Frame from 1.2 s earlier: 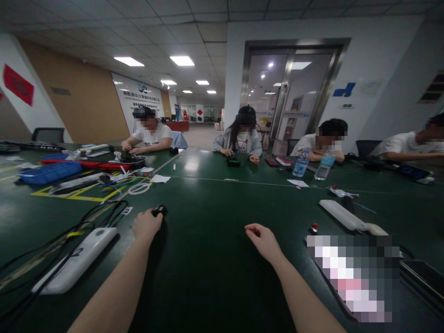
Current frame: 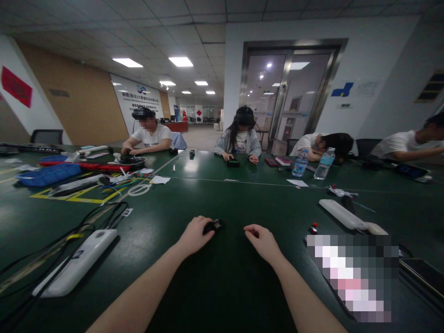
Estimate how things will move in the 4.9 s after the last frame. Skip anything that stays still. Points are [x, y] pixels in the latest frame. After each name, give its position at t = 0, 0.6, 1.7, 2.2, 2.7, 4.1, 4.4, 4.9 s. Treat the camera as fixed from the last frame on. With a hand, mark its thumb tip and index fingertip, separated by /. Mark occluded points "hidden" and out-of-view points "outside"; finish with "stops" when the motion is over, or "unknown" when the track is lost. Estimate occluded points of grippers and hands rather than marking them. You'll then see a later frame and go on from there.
small black device: [212, 227] [221, 240] [225, 240] [224, 240] [224, 241] [224, 238] [225, 238] [186, 214]
tiny USB dongle: hidden hidden [263, 220] [263, 219] [255, 215] hidden hidden hidden
left hand: [212, 232]/[213, 223] [223, 249]/[229, 236] [222, 248]/[230, 234] [222, 248]/[229, 234] [222, 247]/[230, 233] [221, 248]/[232, 245] [221, 249]/[232, 245] [185, 219]/[190, 214]
right hand: [247, 233]/[243, 230] [230, 247]/[227, 242] [264, 218]/[264, 218] [265, 217]/[264, 218] [254, 220]/[255, 215] [233, 245]/[229, 241] [233, 245]/[231, 241] [244, 233]/[242, 230]

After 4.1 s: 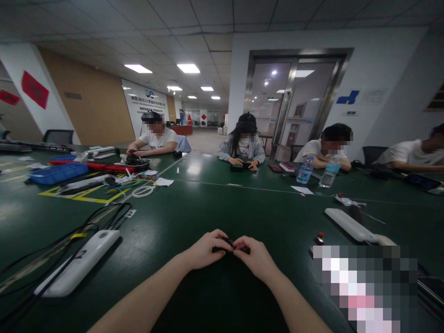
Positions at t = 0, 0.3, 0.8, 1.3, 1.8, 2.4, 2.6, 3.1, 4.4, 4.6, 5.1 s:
small black device: [226, 244] [227, 245] [189, 218] [160, 215] stops
left hand: [223, 255]/[234, 252] [223, 255]/[234, 252] [188, 223]/[193, 217] [160, 215]/[159, 212] [159, 216]/[158, 212] [160, 215]/[158, 210] [160, 216]/[155, 212] [159, 217]/[154, 212] [158, 216]/[154, 213] [158, 216]/[154, 212] [158, 216]/[150, 214]
right hand: [235, 252]/[231, 248] [236, 252]/[234, 248] [248, 240]/[245, 237] [258, 237]/[255, 233] [257, 238]/[254, 234] stops

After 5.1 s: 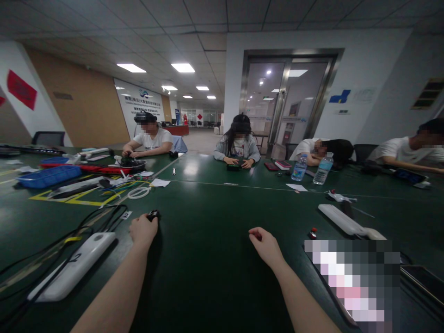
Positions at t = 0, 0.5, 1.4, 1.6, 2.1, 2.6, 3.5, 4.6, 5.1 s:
small black device: [153, 216] [154, 216] [221, 247] [223, 248] [223, 247] [222, 247] [222, 246] [223, 245] [174, 215]
tiny USB dongle: hidden hidden hidden [243, 226] [258, 225] [258, 225] hidden hidden hidden
left hand: [155, 217]/[147, 216] [157, 216]/[147, 217] [223, 258]/[230, 247] [222, 258]/[229, 244] [223, 257]/[230, 242] [222, 257]/[230, 243] [222, 256]/[230, 240] [221, 255]/[231, 251] [173, 218]/[176, 213]
right hand: [252, 237]/[249, 234] [252, 237]/[248, 234] [228, 259]/[227, 254] [244, 230]/[243, 228] [259, 223]/[257, 222] [259, 222]/[258, 223] [252, 224]/[254, 221] [229, 256]/[228, 245] [244, 238]/[242, 236]

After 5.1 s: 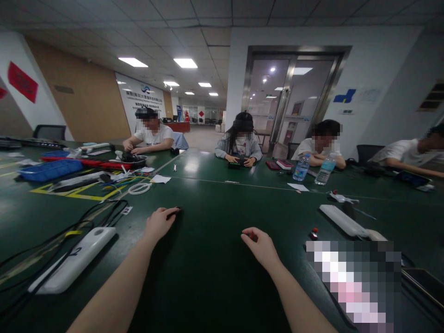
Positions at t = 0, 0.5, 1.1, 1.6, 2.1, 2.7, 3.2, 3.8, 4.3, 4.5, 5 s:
small black device: [175, 212] [159, 211] stops
left hand: [174, 214]/[177, 209] [158, 213]/[158, 208] stops

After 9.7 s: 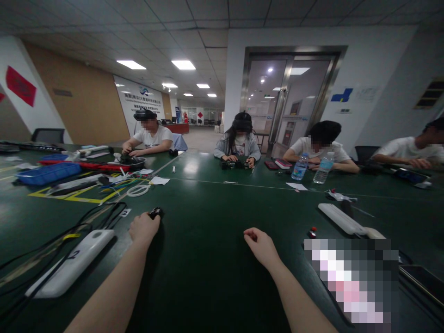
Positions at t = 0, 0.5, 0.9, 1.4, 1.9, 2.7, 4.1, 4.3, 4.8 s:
small black device: [156, 213] [220, 242] [222, 242] [222, 242] [222, 242] [219, 241] [159, 212] stops
tiny USB dongle: hidden hidden [237, 228] [260, 221] [262, 222] [228, 239] hidden hidden hidden
left hand: [158, 215]/[149, 214] [223, 251]/[229, 238] [222, 251]/[229, 239] [222, 251]/[228, 237] [221, 250]/[228, 236] [220, 251]/[227, 238] [159, 213]/[158, 210] stops
right hand: [247, 238]/[243, 234] [231, 256]/[228, 242] [239, 232]/[238, 229] [260, 220]/[260, 220] [260, 220]/[260, 220] [230, 248]/[224, 240] [251, 234]/[248, 230] [250, 236]/[247, 231] [249, 236]/[245, 232]

